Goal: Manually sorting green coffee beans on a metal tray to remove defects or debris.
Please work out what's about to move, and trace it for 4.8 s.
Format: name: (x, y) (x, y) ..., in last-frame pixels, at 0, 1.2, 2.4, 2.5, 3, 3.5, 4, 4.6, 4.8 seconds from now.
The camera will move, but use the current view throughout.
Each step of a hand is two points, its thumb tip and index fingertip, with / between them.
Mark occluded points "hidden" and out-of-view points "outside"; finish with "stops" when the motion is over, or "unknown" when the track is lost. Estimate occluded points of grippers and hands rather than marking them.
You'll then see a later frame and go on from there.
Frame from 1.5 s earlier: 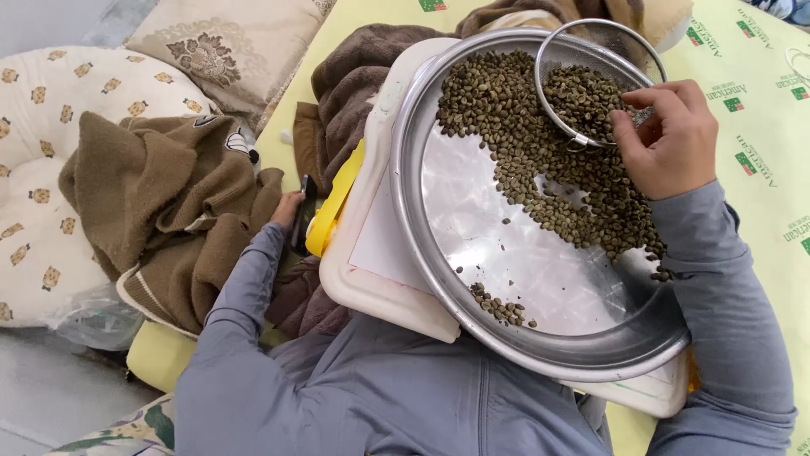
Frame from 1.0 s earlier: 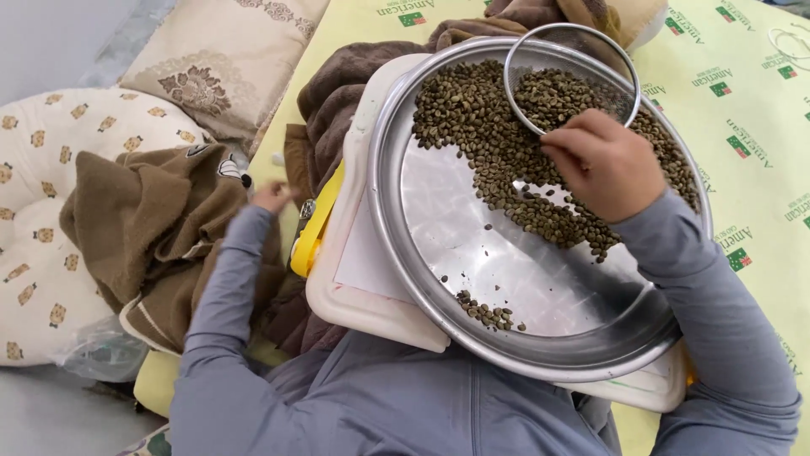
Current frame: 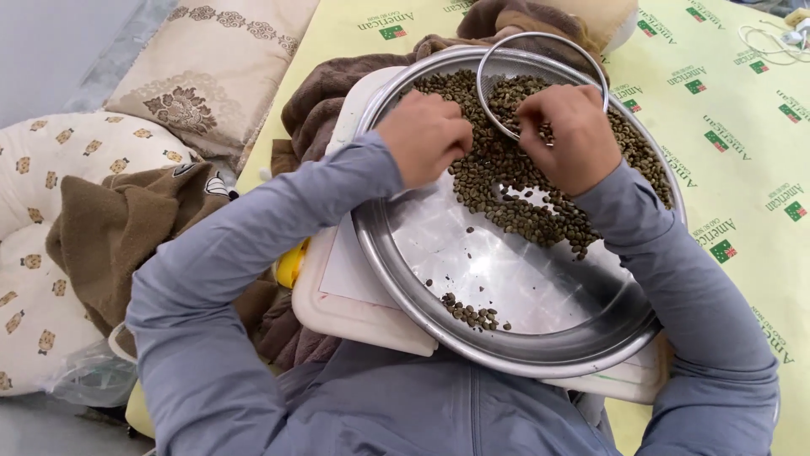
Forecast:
left hand: (461, 148)/(460, 149) (508, 92)/(515, 86) (460, 161)/(458, 143) (462, 157)/(459, 138) (492, 93)/(497, 90) (392, 83)/(399, 71) (279, 225)/(267, 224) (304, 215)/(299, 211) (272, 238)/(293, 243)
right hand: (528, 122)/(523, 113) (489, 166)/(481, 154) (477, 148)/(494, 151) (477, 153)/(495, 152) (508, 131)/(510, 133) (489, 163)/(491, 157) (501, 128)/(500, 131) (558, 100)/(557, 98) (574, 90)/(569, 87)

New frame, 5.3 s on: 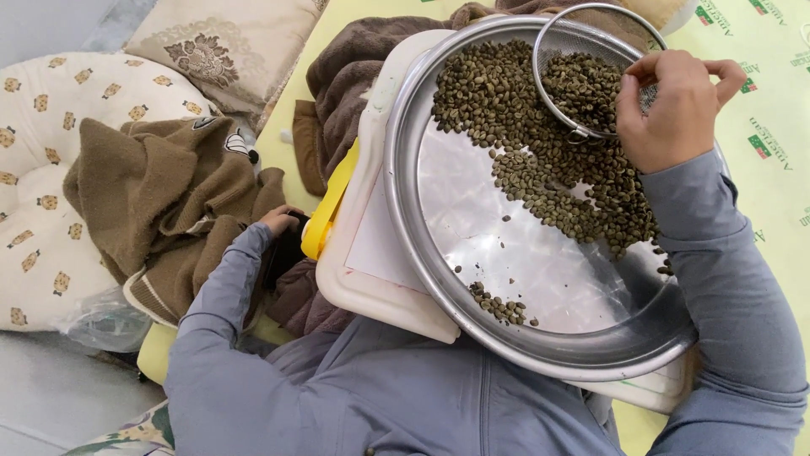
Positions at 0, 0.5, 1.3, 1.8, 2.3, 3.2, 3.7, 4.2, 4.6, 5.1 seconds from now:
black smartphone: (287, 243) (291, 242) (297, 220) (297, 220) (314, 205) hidden hidden hidden hidden hidden
left hand: (293, 224)/(304, 214) (294, 212)/(293, 210) (287, 240)/(280, 201) (285, 240)/(282, 202) (309, 208)/(314, 205) (500, 129)/(498, 125) (493, 131)/(493, 124) (486, 127)/(490, 108) (570, 30)/(569, 14) (504, 125)/(507, 127)
right hand: (638, 76)/(634, 74) (631, 77)/(625, 76) (628, 82)/(623, 80) (628, 87)/(621, 90) (620, 93)/(614, 98) (537, 121)/(540, 120) (572, 92)/(567, 86) (539, 122)/(540, 106) (540, 136)/(548, 115) (614, 81)/(620, 61)

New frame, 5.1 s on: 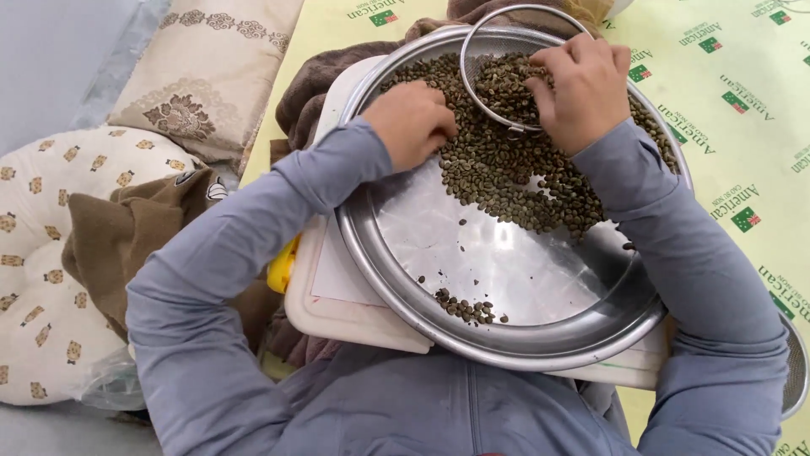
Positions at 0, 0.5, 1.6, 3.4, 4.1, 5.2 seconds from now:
left hand: (443, 135)/(448, 136) (471, 106)/(464, 97) (386, 134)/(384, 128) (546, 2)/outside unknown
right hand: (535, 77)/(536, 59) (526, 73)/(522, 70) (403, 137)/(407, 134) unknown

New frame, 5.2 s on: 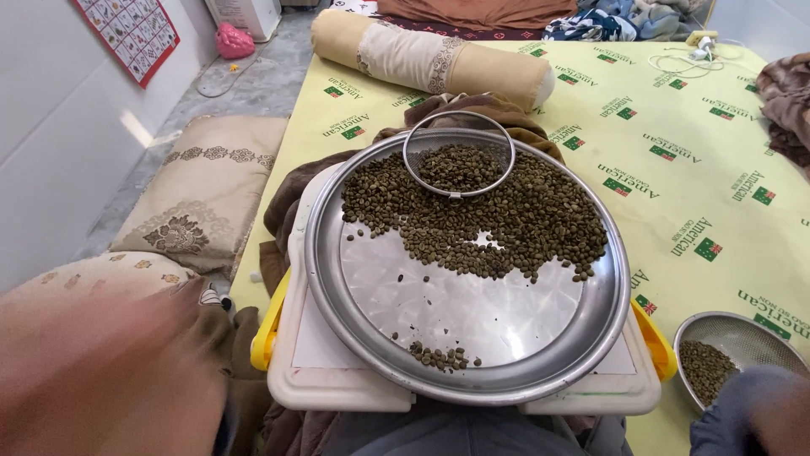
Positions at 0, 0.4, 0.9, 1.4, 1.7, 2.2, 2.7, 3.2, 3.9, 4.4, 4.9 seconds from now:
left hand: (235, 311)/(219, 270) (343, 218)/(345, 209) (351, 224)/(352, 213) (381, 222)/(381, 214) (432, 171)/(434, 172) (416, 204)/(417, 205) (402, 218)/(401, 217) (406, 220)/(406, 214) (404, 202)/(410, 202) (396, 199)/(402, 207) (408, 222)/(411, 222)
right hand: (771, 324)/(761, 298) (445, 207)/(436, 203) (424, 215)/(421, 211) (454, 199)/(448, 193) (459, 232)/(454, 229) (449, 245)/(447, 238) (449, 229)/(444, 225) (447, 230)/(441, 227) (447, 230)/(442, 228) (442, 231)/(429, 222) (446, 244)/(439, 241)

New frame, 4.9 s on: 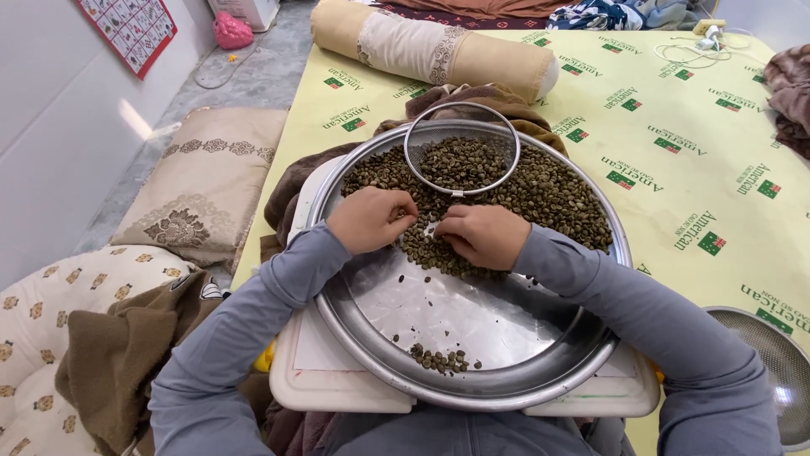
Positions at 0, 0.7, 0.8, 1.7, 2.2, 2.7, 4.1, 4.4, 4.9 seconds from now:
left hand: (410, 212)/(413, 213) (394, 258)/(393, 252) (398, 276)/(396, 269) (406, 249)/(406, 253) (402, 219)/(416, 233) (396, 228)/(413, 231) (399, 231)/(409, 233) (400, 230)/(411, 230) (404, 235)/(413, 239)
right hand: (448, 235)/(442, 232) (442, 230)/(436, 230) (438, 235)/(432, 234) (437, 246)/(434, 245) (462, 214)/(451, 214) (455, 225)/(445, 231) (461, 208)/(453, 213) (457, 217)/(445, 223) (439, 229)/(429, 223)

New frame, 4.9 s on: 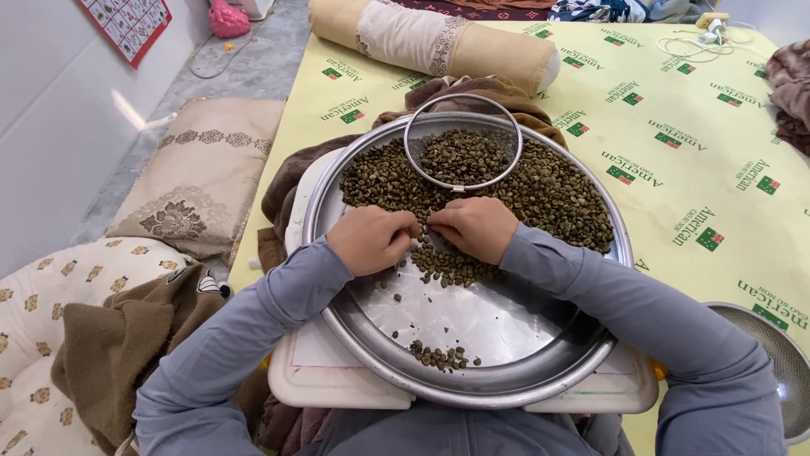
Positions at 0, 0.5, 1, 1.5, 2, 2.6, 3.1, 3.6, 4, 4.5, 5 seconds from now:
left hand: (405, 229)/(413, 234) (402, 227)/(416, 222) (411, 226)/(418, 222) (419, 230)/(421, 222) (401, 193)/(399, 205) (403, 199)/(413, 213) (406, 199)/(414, 203) (410, 210)/(415, 208) (407, 216)/(410, 214) (409, 190)/(402, 211) (423, 187)/(408, 220)
right hand: (439, 223)/(429, 218) (450, 209)/(444, 216) (452, 207)/(433, 220) (448, 210)/(434, 221) (442, 222)/(433, 225) (429, 234)/(426, 228) (446, 207)/(442, 211) (444, 213)/(428, 206) (435, 222)/(429, 213) (456, 194)/(464, 204) (496, 191)/(482, 188)

